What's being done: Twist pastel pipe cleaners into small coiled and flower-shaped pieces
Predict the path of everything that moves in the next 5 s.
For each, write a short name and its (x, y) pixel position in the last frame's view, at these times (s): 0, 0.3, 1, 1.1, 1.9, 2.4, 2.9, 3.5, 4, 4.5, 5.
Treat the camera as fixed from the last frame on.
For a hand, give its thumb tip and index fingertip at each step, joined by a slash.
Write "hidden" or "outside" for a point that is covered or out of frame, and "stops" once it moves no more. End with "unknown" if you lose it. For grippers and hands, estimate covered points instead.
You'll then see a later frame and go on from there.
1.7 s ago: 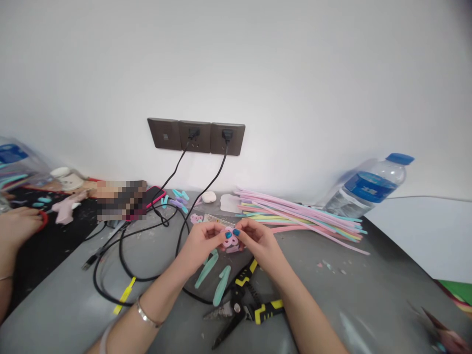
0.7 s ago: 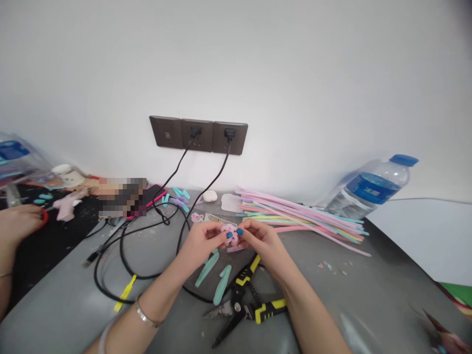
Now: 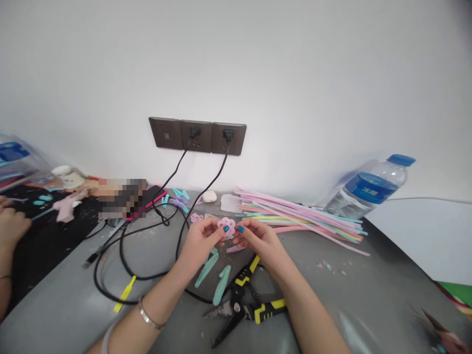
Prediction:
pink pipe cleaner flower: (227, 228) (232, 227) (235, 232) (235, 232) (235, 232) (234, 235) (232, 233) stops
left hand: (230, 228)/(228, 231) (223, 219)/(229, 226) (230, 236)/(232, 229) (230, 237)/(234, 230) (230, 234)/(234, 230) (228, 234)/(226, 227) (229, 230)/(230, 228) (228, 227)/(229, 223) (224, 232)/(230, 236) (231, 236)/(229, 225) (226, 232)/(230, 230)
right hand: (237, 227)/(236, 231) (238, 226)/(239, 231) (235, 230)/(239, 236) (235, 230)/(239, 236) (235, 228)/(238, 237) (235, 232)/(240, 240) (235, 229)/(235, 234) (238, 226)/(242, 229) (238, 226)/(232, 228) (238, 225)/(240, 230) (235, 230)/(241, 234)

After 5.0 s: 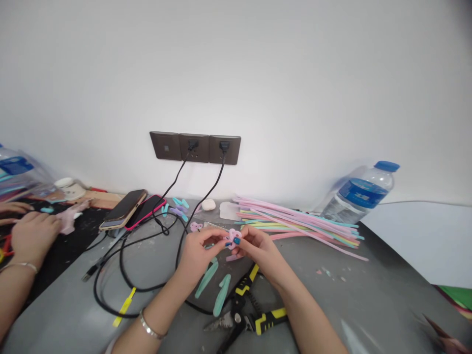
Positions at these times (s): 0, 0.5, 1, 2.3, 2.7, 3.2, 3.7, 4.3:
left hand: (226, 240)/(229, 238) (223, 237)/(224, 231) (225, 238)/(226, 232) (237, 246)/(233, 238) (231, 256)/(232, 240) (235, 244)/(230, 243) (233, 246)/(228, 249) (230, 237)/(230, 236)
right hand: (234, 237)/(240, 242) (237, 234)/(239, 238) (231, 239)/(236, 241) (233, 236)/(237, 246) (231, 241)/(236, 252) (232, 240)/(233, 242) (235, 246)/(231, 247) (236, 237)/(233, 238)

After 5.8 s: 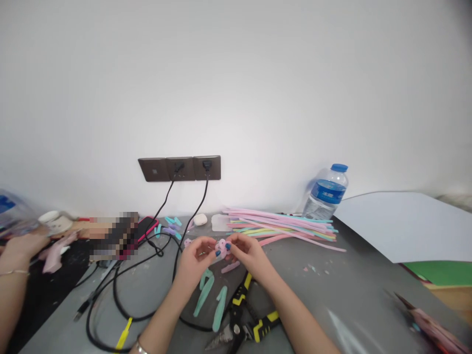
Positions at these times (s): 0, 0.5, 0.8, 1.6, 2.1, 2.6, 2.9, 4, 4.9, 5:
pink pipe cleaner flower: (222, 249) (224, 248) (224, 250) (226, 247) (223, 253) (223, 261) (222, 259) (220, 265) (223, 254) (224, 254)
left hand: (218, 251)/(215, 245) (220, 253)/(219, 249) (220, 254)/(220, 250) (214, 249)/(218, 245) (220, 252)/(221, 255) (218, 256)/(220, 262) (217, 255)/(217, 258) (219, 256)/(220, 255) (223, 257)/(223, 252) (222, 255)/(224, 253)
right hand: (226, 243)/(227, 246) (226, 244)/(231, 249) (223, 247)/(226, 252) (226, 242)/(227, 247) (223, 251)/(225, 252) (223, 257)/(224, 260) (222, 254)/(226, 257) (221, 259)/(224, 261) (227, 251)/(228, 250) (226, 250)/(227, 249)

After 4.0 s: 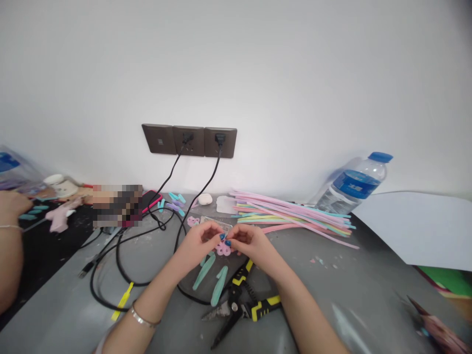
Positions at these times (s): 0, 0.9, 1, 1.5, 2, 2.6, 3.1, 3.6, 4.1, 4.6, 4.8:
pink pipe cleaner flower: (223, 246) (227, 235) (228, 235) (227, 243) (226, 238) (224, 232) (226, 237) (227, 243) (228, 237) stops
right hand: (224, 241)/(227, 242) (232, 233)/(233, 232) (231, 232)/(232, 231) (228, 236)/(231, 238) (229, 233)/(234, 236) (231, 229)/(234, 233) (228, 232)/(232, 232) (225, 238)/(227, 240) (228, 234)/(233, 237) (231, 228)/(235, 234) (229, 232)/(230, 231)

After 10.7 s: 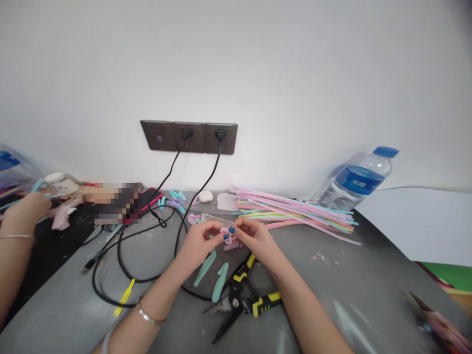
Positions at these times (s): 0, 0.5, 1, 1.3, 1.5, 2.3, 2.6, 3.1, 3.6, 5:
pink pipe cleaner flower: (228, 235) (207, 215) (198, 207) (200, 210) (202, 211) (234, 230) (235, 232) (238, 225) (234, 236) hidden
mint green branched pipe cleaner piece: hidden (196, 244) (196, 244) (196, 244) (196, 244) (196, 244) (196, 244) (196, 244) (177, 215) (229, 225)
left hand: (226, 235)/(226, 234) (206, 215)/(198, 209) (196, 208)/(187, 202) (199, 211)/(193, 202) (201, 212)/(195, 203) (208, 227)/(210, 223) (193, 230)/(191, 233) (190, 242)/(192, 237) (182, 203)/(178, 201) (224, 228)/(223, 226)
right hand: (230, 227)/(234, 231) (237, 223)/(235, 223) (235, 227)/(231, 226) (234, 228)/(231, 227) (233, 229)/(229, 227) (233, 228)/(233, 230) (238, 229)/(233, 231) (245, 222)/(243, 224) (241, 231)/(238, 232) (237, 222)/(237, 223)

